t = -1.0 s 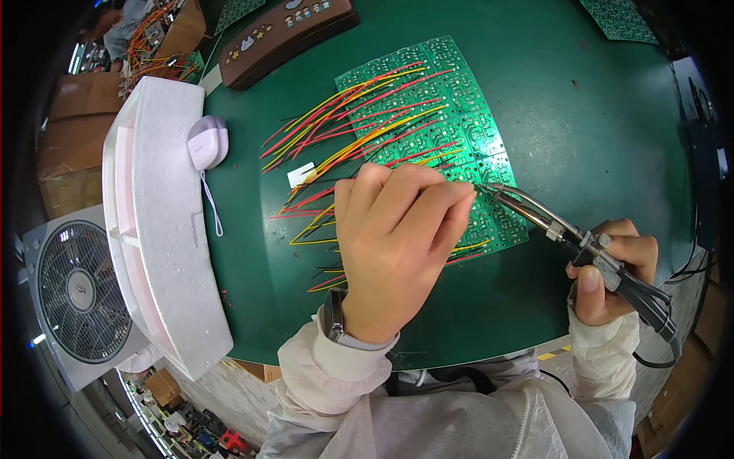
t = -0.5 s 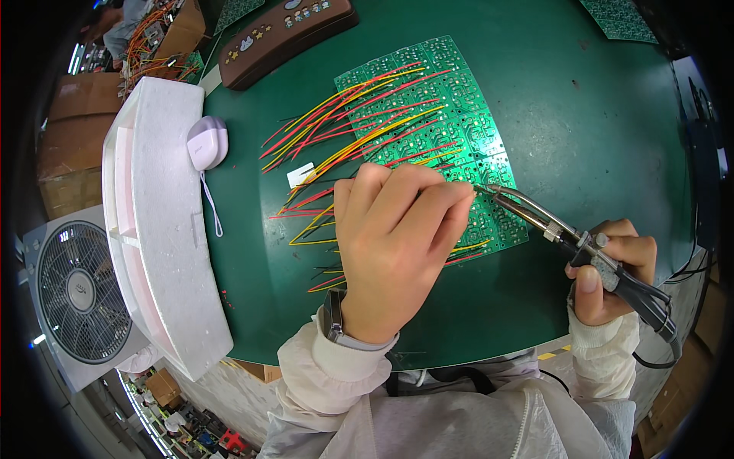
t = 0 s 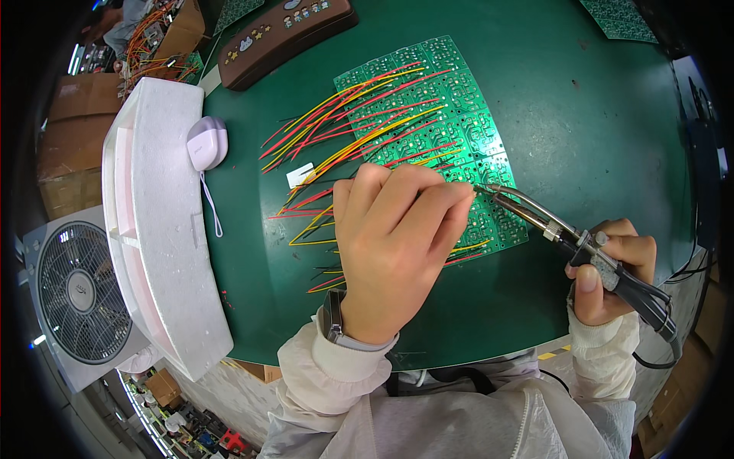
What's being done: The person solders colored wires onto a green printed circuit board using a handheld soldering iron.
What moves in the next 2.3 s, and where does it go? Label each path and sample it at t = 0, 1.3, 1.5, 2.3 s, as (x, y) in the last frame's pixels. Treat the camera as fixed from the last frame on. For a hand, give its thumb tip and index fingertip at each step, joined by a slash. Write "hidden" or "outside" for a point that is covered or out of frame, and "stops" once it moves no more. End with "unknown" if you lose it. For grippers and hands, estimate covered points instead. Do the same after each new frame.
soldering iron with solder feed tube: (585, 250) (616, 165) (606, 169) (612, 192)
left hand: (454, 201)/(456, 196) (451, 219)/(453, 215) (450, 244)/(452, 244) (446, 325)/(452, 305)
right hand: (573, 271)/(606, 243) (610, 176)/(622, 163) (601, 178)/(610, 159) (610, 205)/(619, 186)

